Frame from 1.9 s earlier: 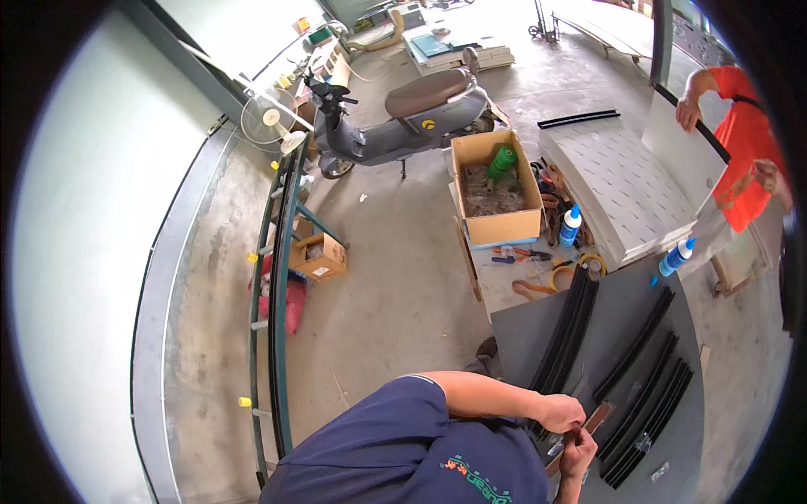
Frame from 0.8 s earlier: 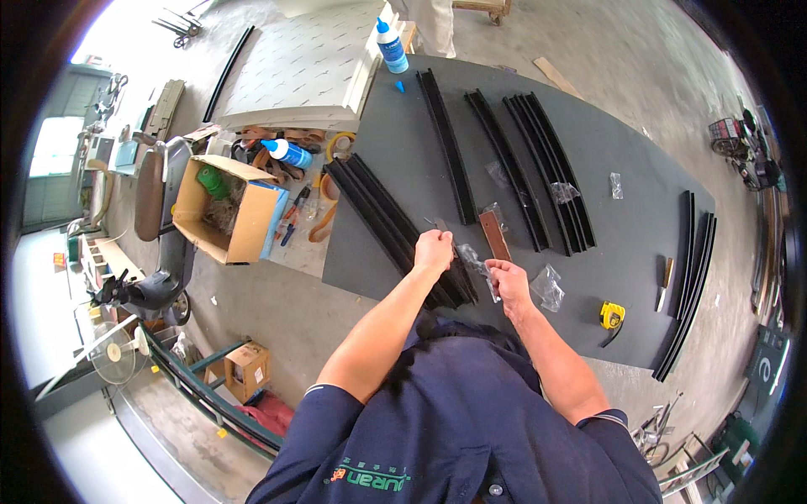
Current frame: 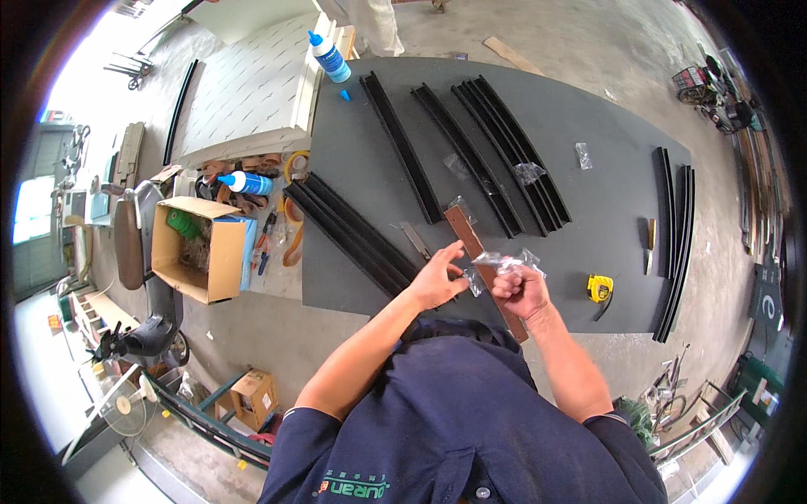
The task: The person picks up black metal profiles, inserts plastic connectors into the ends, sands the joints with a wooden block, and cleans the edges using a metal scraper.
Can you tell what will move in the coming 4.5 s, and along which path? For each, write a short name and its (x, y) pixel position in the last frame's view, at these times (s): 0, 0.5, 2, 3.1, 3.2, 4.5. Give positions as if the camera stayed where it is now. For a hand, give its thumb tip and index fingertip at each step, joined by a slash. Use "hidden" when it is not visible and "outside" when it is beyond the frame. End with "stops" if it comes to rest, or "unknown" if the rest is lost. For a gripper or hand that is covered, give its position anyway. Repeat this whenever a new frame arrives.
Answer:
black metal profile: (508, 154) (508, 154) (493, 157) (324, 337) (326, 337) (360, 316)
small clear plastic bag: (502, 261) (523, 272) stops
left hand: (466, 277)/(462, 247) (446, 267)/(448, 265) (412, 268)/(404, 256) (326, 326)/(338, 330) (329, 327)/(341, 332) (356, 326)/(368, 317)
right hand: (513, 272)/(517, 269) (478, 270)/(477, 259) (512, 242)/(509, 241) (471, 277)/(471, 271) (475, 281)/(475, 275) (460, 266)/(463, 262)

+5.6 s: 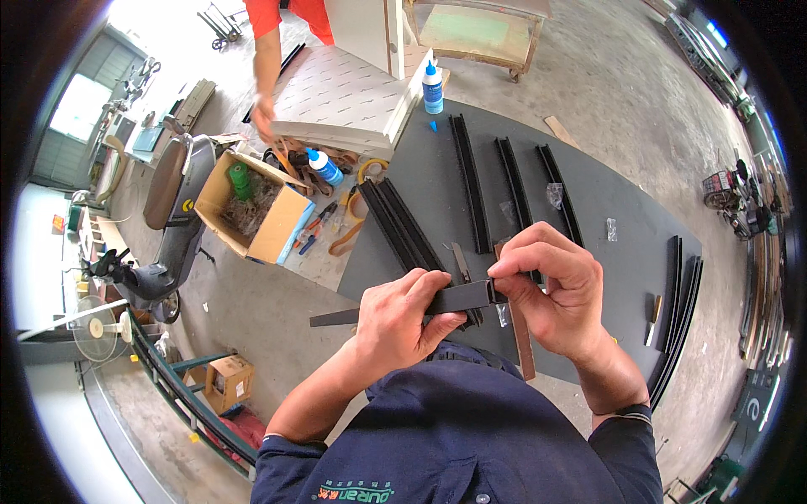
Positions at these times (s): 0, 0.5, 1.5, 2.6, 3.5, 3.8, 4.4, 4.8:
long brown wooden block: (518, 321) (518, 321) (518, 321) (515, 305) (403, 283) (350, 282) (296, 274) (289, 277)
black metal profile: (422, 305) (419, 309) (423, 311) (403, 303) (269, 311) (257, 314) (246, 300) (238, 302)
small black plastic connector: (493, 289) (497, 295) (501, 293) (426, 274) (282, 291) (278, 291) (276, 284) (268, 278)
left hand: (465, 316)/(443, 281) (467, 321)/(448, 285) (468, 319)/(451, 293) (420, 325)/(422, 297) (262, 323)/(293, 310) (273, 324)/(275, 306) (274, 291)/(254, 283) (264, 285)/(247, 278)
right hand: (498, 279)/(499, 272) (501, 283)/(500, 278) (506, 293)/(504, 280) (513, 338)/(529, 316) (424, 381)/(433, 343) (383, 384)/(394, 361) (363, 378)/(371, 354) (363, 365)/(371, 341)

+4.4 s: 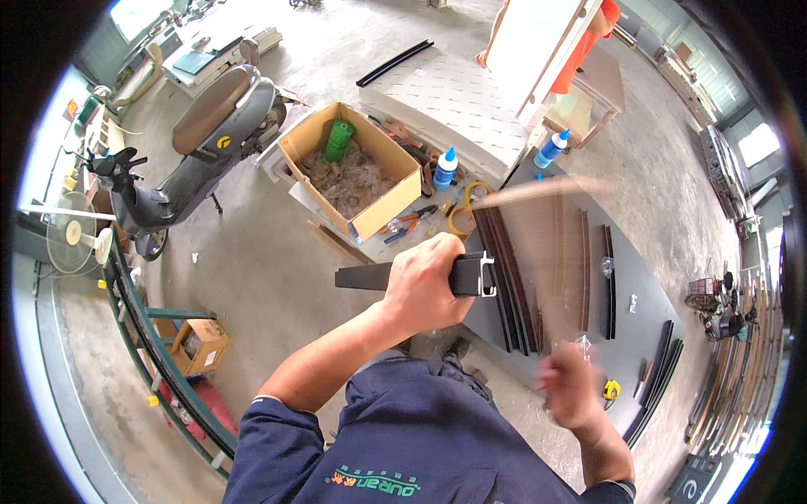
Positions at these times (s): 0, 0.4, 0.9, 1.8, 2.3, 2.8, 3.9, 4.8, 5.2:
long brown wooden block: (555, 271) (556, 271) (509, 284) (538, 296) (600, 341) (600, 329) stops
black metal profile: (422, 276) (409, 275) (405, 268) (437, 268) (405, 268) (398, 371) (444, 265) (563, 295) (531, 305)
small black plastic connector: hidden hidden hidden hidden hidden hidden hidden (639, 280) (608, 303)
left hand: (472, 277)/(455, 262) (458, 267)/(450, 253) (460, 263)/(454, 249) (493, 271)/(493, 247) (360, 161)/(355, 169) (358, 297)/(354, 301) (469, 352)/(458, 337) (584, 308)/(557, 290) (562, 325)/(541, 303)
right hand: (539, 373)/(546, 353) (556, 359)/(562, 341) (535, 367)/(546, 348) (544, 368)/(554, 352) (578, 358)/(593, 352) (526, 331)/(526, 326) (529, 319)/(530, 322) (640, 294)/(649, 291) (615, 309)/(623, 297)

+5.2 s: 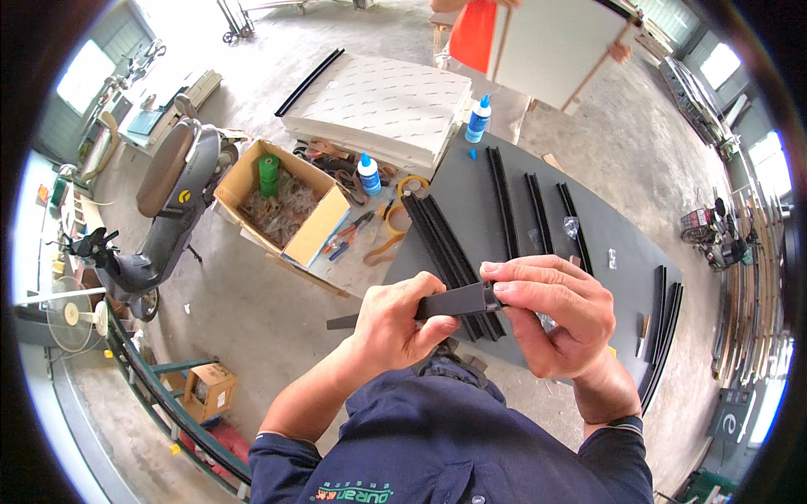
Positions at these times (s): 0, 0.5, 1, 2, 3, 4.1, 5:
long brown wooden block: (573, 299) (573, 299) (573, 299) (573, 299) (586, 298) (534, 273) (441, 269)
black metal profile: (424, 307) (388, 315) (377, 312) (408, 350) (382, 300) (330, 286) (330, 286)
small black plastic connector: (492, 296) (452, 311) (444, 306) (423, 328) (439, 285) (399, 269) (394, 261)
left hand: (463, 323)/(440, 301) (426, 332)/(408, 308) (424, 332)/(396, 306) (422, 338)/(421, 353) (442, 312)/(409, 294) (399, 296)/(360, 275) (370, 277)/(361, 259)
right hand: (513, 298)/(505, 287) (469, 314)/(458, 305) (457, 315)/(446, 305) (446, 353)/(433, 330) (559, 340)/(563, 333) (490, 359)/(498, 339) (476, 356)/(484, 338)

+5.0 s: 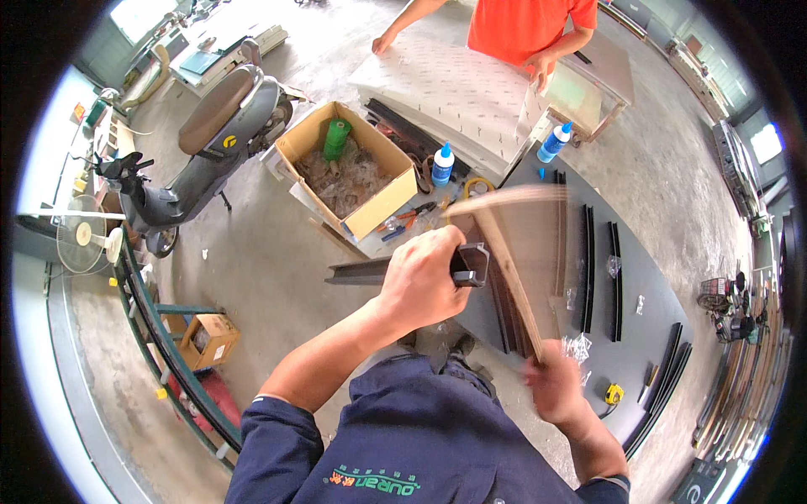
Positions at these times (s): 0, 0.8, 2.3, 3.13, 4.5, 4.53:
long brown wooden block: (511, 277) (660, 289) (554, 259) (490, 264) (552, 339) (559, 341)
black metal profile: (410, 270) (388, 267) (396, 299) (388, 268) (481, 260) (484, 267)
left hand: (453, 270)/(451, 250) (451, 249)/(444, 230) (386, 264)/(397, 275) (438, 270)/(409, 257) (480, 217)/(529, 243) (468, 219)/(527, 244)
right hand: (530, 366)/(539, 351) (541, 345)/(547, 332) (536, 335)/(531, 323) (528, 347)/(536, 327) (554, 343)/(562, 317) (556, 340)/(561, 313)

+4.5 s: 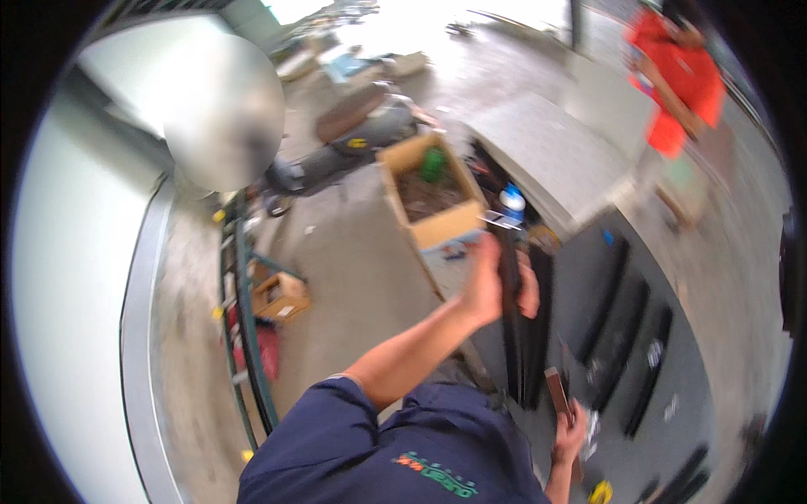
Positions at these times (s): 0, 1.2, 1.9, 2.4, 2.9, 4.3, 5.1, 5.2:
black metal profile: (511, 302) (622, 303) (622, 303) (622, 303) (622, 303) (622, 303) hidden hidden
black metal profile: (652, 372) (652, 372) (654, 373) (569, 383) (575, 384) stops
small clear plastic bag with connectors: hidden hidden hidden hidden hidden (444, 172) (553, 411) (552, 417)
left hand: (470, 233)/(524, 274) (476, 341)/(473, 344) (490, 343)/(487, 345) (480, 333)/(477, 334) (429, 211)/(424, 207) (439, 170)/(439, 175) (559, 394)/(556, 399) (551, 409)/(549, 408)
right hand: (556, 403)/(574, 380) (594, 339)/(620, 329) (628, 415)/(635, 414) (573, 441)/(588, 429) (574, 443)/(594, 432) (514, 387)/(525, 380) (557, 413)/(556, 413) (555, 422)/(553, 422)

